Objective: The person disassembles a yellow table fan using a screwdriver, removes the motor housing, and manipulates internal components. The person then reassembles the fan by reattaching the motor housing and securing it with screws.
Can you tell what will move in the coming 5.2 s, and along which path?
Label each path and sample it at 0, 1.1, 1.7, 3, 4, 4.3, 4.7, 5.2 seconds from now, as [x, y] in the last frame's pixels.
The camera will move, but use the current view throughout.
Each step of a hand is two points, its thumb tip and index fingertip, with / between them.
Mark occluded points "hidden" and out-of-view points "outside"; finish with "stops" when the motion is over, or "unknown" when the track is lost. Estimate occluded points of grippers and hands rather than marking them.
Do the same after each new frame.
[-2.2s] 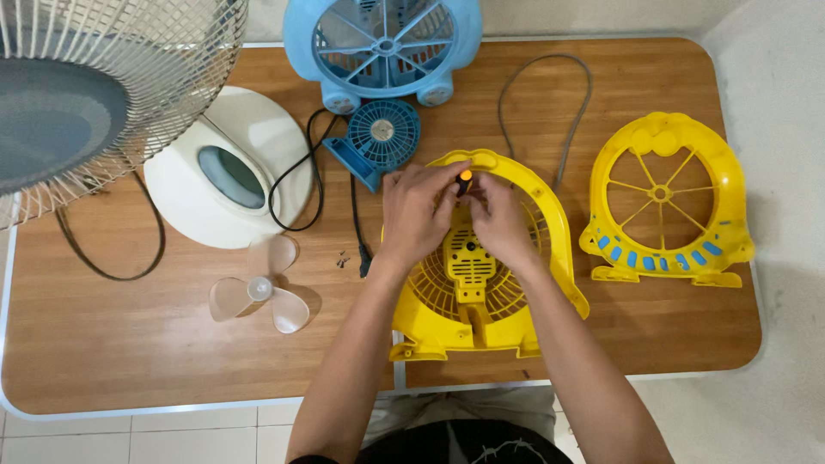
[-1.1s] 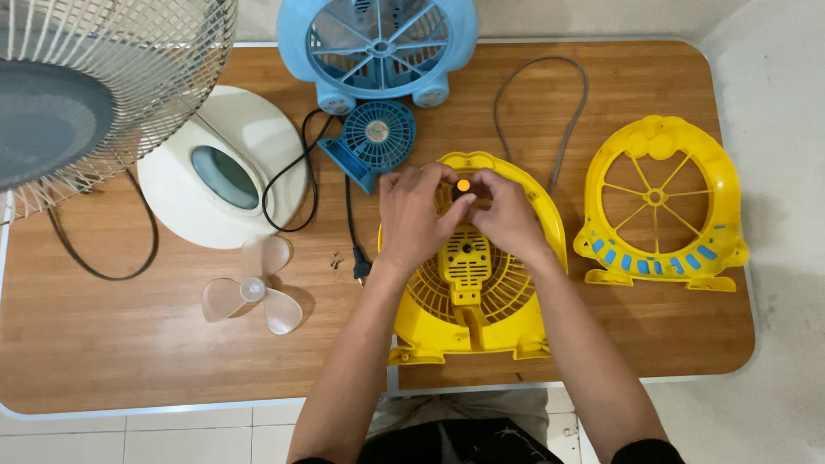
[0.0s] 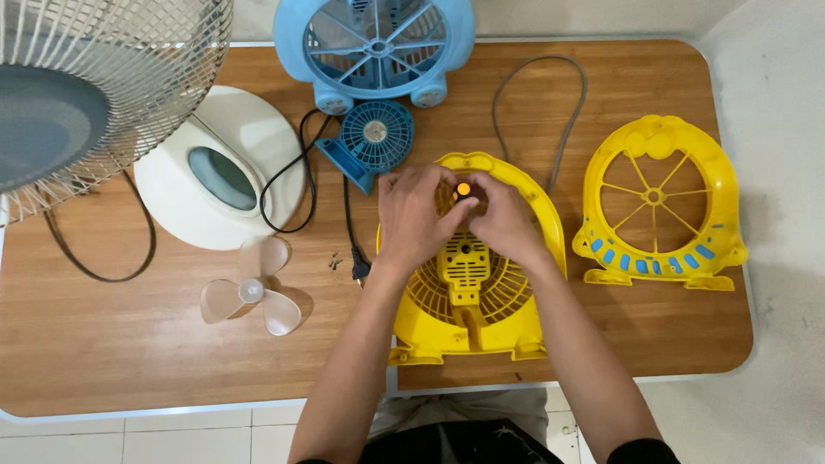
black and orange screwdriver: [462, 193] [463, 185] [461, 187] [415, 178] [274, 237] [275, 242] [297, 242] hidden
left hand: [473, 202]/[454, 183] [463, 197]/[461, 170] [468, 196]/[457, 176] [422, 176]/[408, 159] [282, 242]/[269, 228] [285, 243]/[270, 229] [308, 246]/[296, 226] [440, 282]/[441, 231]
right hand: [465, 214]/[461, 184] [462, 207]/[456, 180] [465, 209]/[462, 184] [450, 207]/[460, 200] [320, 240]/[316, 234] [322, 246]/[316, 233] [346, 247]/[342, 230] [485, 259]/[482, 220]

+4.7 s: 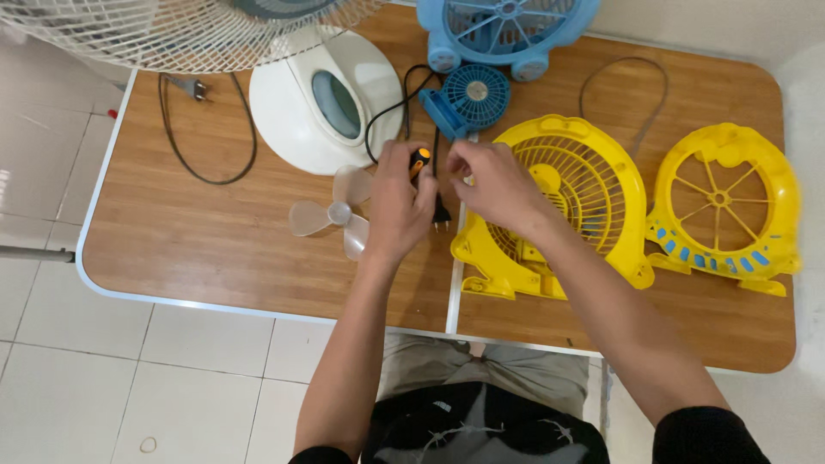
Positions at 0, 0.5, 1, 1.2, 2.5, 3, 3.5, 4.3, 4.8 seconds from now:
black and orange screwdriver: [419, 161] hidden hidden hidden [529, 204] [524, 195] [502, 192] [507, 172] [528, 155]
yellow slotted motor cover: [547, 196] [547, 196] [553, 210] [554, 208] [563, 191] [565, 180] [541, 197] [552, 166] [577, 144]
yellow fan rear housing with grille: [557, 210] [557, 210] [557, 210] [557, 210] [557, 210] [557, 210] [557, 210] [577, 200] [621, 176]
left hand: [427, 168]/[424, 145] [527, 234]/[540, 184] [523, 240]/[541, 188] [525, 236]/[550, 182] [534, 223]/[544, 166] [545, 204]/[535, 152] [525, 201]/[508, 176] [531, 171]/[517, 152] [556, 149]/[543, 133]
right hand: [452, 181]/[452, 164] [569, 222]/[573, 186] [566, 240]/[567, 186] [567, 240]/[567, 181] [572, 221]/[576, 169] [578, 189]/[589, 166] [558, 221]/[563, 203] [639, 221]/[634, 190] [625, 159]/[625, 154]

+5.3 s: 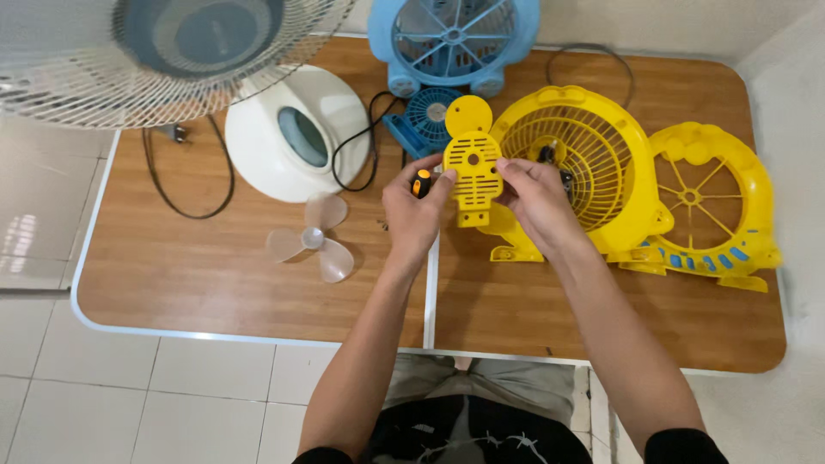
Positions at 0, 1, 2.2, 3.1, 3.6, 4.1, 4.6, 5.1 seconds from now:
black and orange screwdriver: [421, 183] [335, 231] [332, 256] [341, 252] [344, 251] [347, 248] [347, 245] [316, 242]
yellow slotted motor cover: [473, 164] [377, 216] [364, 246] [366, 240] [359, 241] [361, 243] stops
left hand: [451, 172]/[445, 159] [358, 221]/[353, 212] [349, 255]/[337, 247] [357, 248]/[336, 233] [357, 249]/[338, 231] [359, 252]/[342, 233] [360, 251]/[342, 231] [325, 245]/[319, 224]
right hand: [504, 161]/[483, 169] [404, 209]/[396, 210] [382, 241]/[379, 235] [385, 237]/[378, 224] [378, 247]/[377, 238] [376, 243]/[376, 241] [379, 243]/[383, 237] [367, 278]/[360, 233]

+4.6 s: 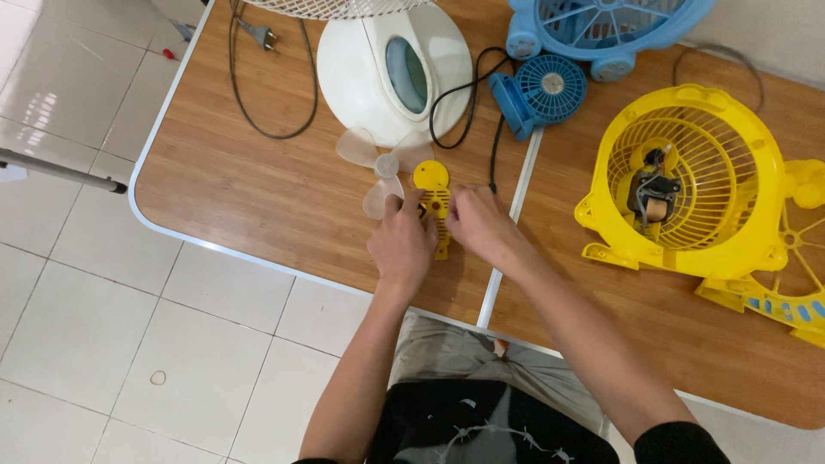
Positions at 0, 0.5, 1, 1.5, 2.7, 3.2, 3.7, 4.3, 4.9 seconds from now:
black and orange screwdriver: [421, 210] [395, 199] [400, 208] [411, 220] [418, 219] [412, 219] [414, 216] [400, 214] [384, 207]
yellow slotted motor cover: [434, 210] [435, 217] [435, 216] [460, 204] [474, 200] [465, 203] [449, 198] [441, 213] [428, 197]
left hand: [434, 220]/[420, 194] [404, 205]/[403, 181] [409, 216]/[407, 191] [426, 215]/[422, 206] [447, 209]/[449, 201] [441, 211]/[439, 195] [449, 220]/[431, 202] [434, 218]/[427, 200] [413, 199]/[410, 184]
right hand: [450, 215]/[456, 210] [436, 250]/[439, 201] [424, 251]/[428, 204] [443, 233]/[459, 189] [454, 229]/[471, 192] [461, 218]/[464, 199] [454, 212]/[455, 204] [453, 208]/[455, 199] [478, 178]/[479, 177]

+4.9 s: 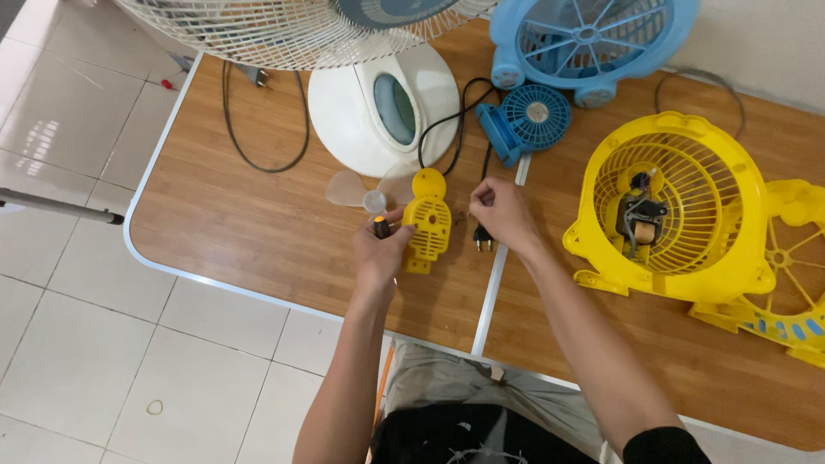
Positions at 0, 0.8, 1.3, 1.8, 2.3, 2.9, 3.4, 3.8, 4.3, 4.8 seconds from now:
black and orange screwdriver: [384, 233] [406, 236] [420, 240] [425, 240] [424, 240] [419, 239] [396, 227] [390, 216] [393, 206] [398, 205]
yellow slotted motor cover: [427, 223] [453, 216] [467, 223] [471, 224] [468, 219] [462, 212] [442, 210] [432, 208] [428, 201] [423, 195]
small metal screw: hidden [477, 232] [477, 232] [477, 232] [477, 232] [477, 220] [490, 194] [473, 198] [467, 207] hidden
left hand: [411, 225]/[408, 211] [433, 221]/[428, 207] [448, 224]/[444, 212] [451, 227]/[450, 214] [449, 225]/[448, 213] [442, 224]/[437, 210] [424, 217]/[416, 205] [420, 213]/[410, 201] [418, 207]/[406, 191] [416, 205]/[399, 186]
right hand: [474, 202]/[475, 201] [488, 214]/[467, 220] [502, 223]/[486, 225] [507, 226]/[494, 222] [499, 229]/[495, 212] [483, 227]/[490, 210] [493, 201]/[493, 191] [474, 200]/[478, 191] [470, 206]/[468, 197] [453, 217]/[451, 204]

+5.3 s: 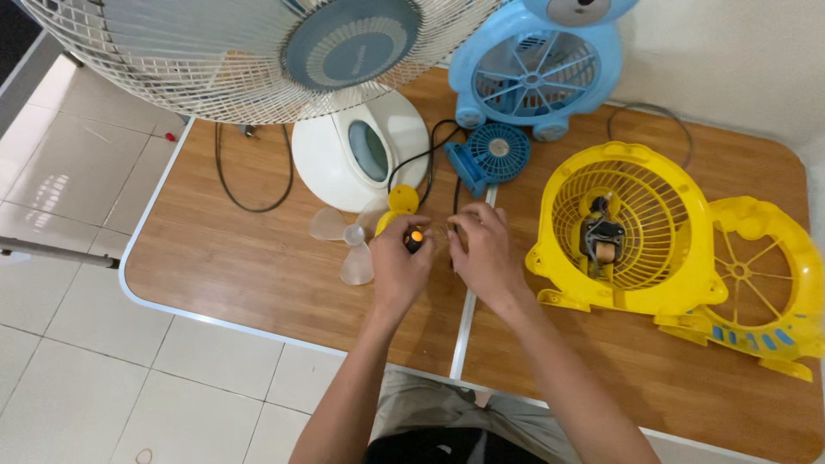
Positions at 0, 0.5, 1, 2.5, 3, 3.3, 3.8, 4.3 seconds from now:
black and orange screwdriver: [414, 241] [569, 259] [589, 284] [550, 244] [548, 243] [547, 242] [542, 241] [537, 234]
yellow fan rear housing with grille: [624, 235] [624, 235] [630, 240] [571, 281] stops
left hand: [429, 233]/[424, 222] [582, 260]/[582, 244] [589, 290]/[580, 274] [561, 255]/[561, 229] [560, 254]/[559, 228] [563, 252]/[560, 227] [556, 252]/[554, 226] [544, 241]/[550, 213]
right hand: [452, 237]/[452, 223] [649, 270]/[654, 252] [633, 289]/[635, 284] [560, 284]/[558, 271] [555, 281]/[552, 265] [554, 276]/[553, 267] [561, 286]/[543, 261] [582, 277]/[575, 253]

